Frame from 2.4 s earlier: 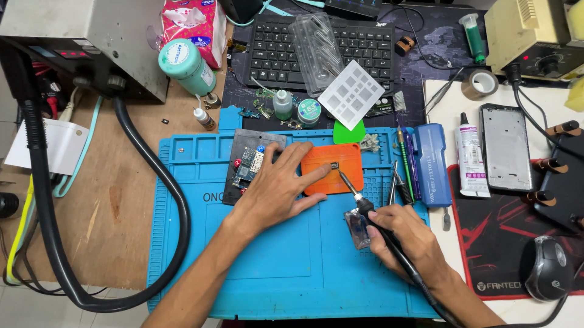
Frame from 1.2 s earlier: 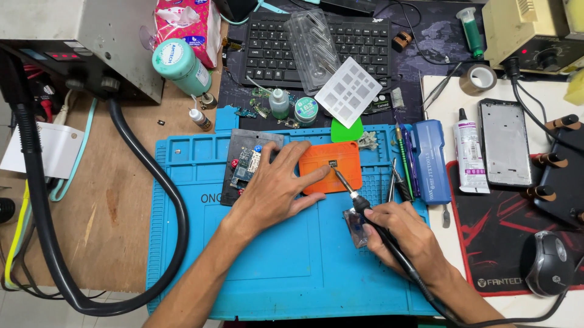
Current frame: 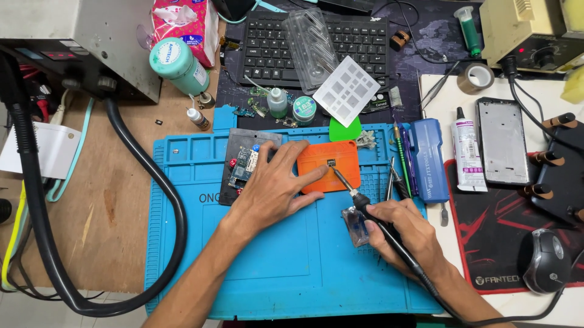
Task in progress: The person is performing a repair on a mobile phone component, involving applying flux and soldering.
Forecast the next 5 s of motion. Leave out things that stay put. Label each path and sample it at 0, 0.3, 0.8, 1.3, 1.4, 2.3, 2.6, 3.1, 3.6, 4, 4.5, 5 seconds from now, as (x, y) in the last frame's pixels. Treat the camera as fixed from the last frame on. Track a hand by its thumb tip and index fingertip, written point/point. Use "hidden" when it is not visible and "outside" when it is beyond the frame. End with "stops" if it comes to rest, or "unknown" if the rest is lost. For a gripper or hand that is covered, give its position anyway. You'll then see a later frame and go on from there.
black soldering iron: (377, 220) (377, 220) (375, 219) (376, 216) (376, 216) (381, 217) (392, 219) (404, 217) (402, 217) (398, 220) (384, 223) (378, 217)
left hand: (323, 192)/(324, 168) (322, 193)/(324, 167) (324, 192)/(324, 167) (323, 192)/(324, 169) (323, 192)/(324, 168) (324, 192)/(324, 169) (310, 183)/(332, 162) (339, 197)/(318, 149) (339, 197)/(305, 147) (323, 196)/(323, 161) (318, 186)/(315, 172) (317, 188)/(319, 171)
right hand: (367, 227)/(371, 211) (367, 226)/(372, 211) (367, 226)/(372, 211) (368, 224)/(373, 206) (368, 223)/(373, 206) (372, 225)/(379, 212) (385, 221)/(393, 209) (398, 219)/(408, 208) (396, 219)/(407, 209) (391, 222)/(399, 211) (375, 228)/(381, 216) (369, 225)/(373, 209)

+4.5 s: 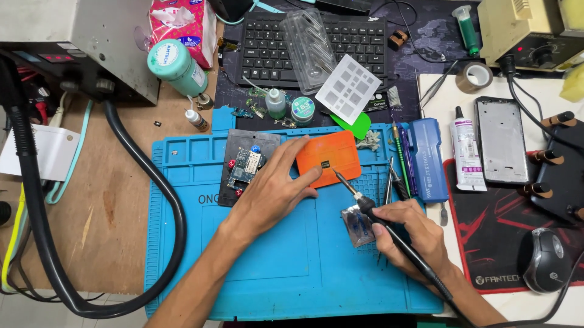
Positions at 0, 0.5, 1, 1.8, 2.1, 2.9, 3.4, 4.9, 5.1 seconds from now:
right hand: (374, 229)/(380, 216) (368, 225)/(372, 209) (367, 224)/(370, 207) (366, 225)/(369, 208) (365, 226)/(370, 209) (370, 225)/(374, 208) stops

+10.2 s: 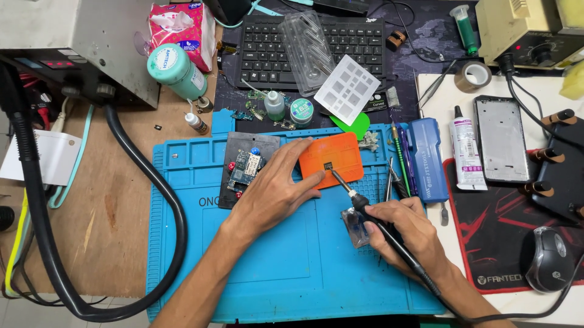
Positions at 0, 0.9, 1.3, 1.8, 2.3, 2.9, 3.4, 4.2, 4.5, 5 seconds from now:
black soldering iron: (375, 220) (375, 220) (378, 219) (378, 221) (379, 222) (384, 218) (389, 216) (428, 212) (393, 227) (364, 186)
left hand: (320, 190)/(321, 173) (320, 190)/(321, 173) (321, 190)/(320, 173) (321, 190)/(321, 174) (321, 191)/(320, 174) (321, 192)/(319, 176) (323, 194)/(313, 175) (369, 219)/(359, 221) (382, 208)/(408, 210) (353, 170)/(374, 175)
right hand: (365, 227)/(369, 212) (364, 226)/(367, 211) (366, 225)/(371, 210) (367, 227)/(371, 213) (369, 228)/(373, 216) (373, 224)/(380, 210) (376, 221)/(387, 206) (413, 205)/(420, 203) (385, 239)/(398, 221) (365, 277)/(366, 274)

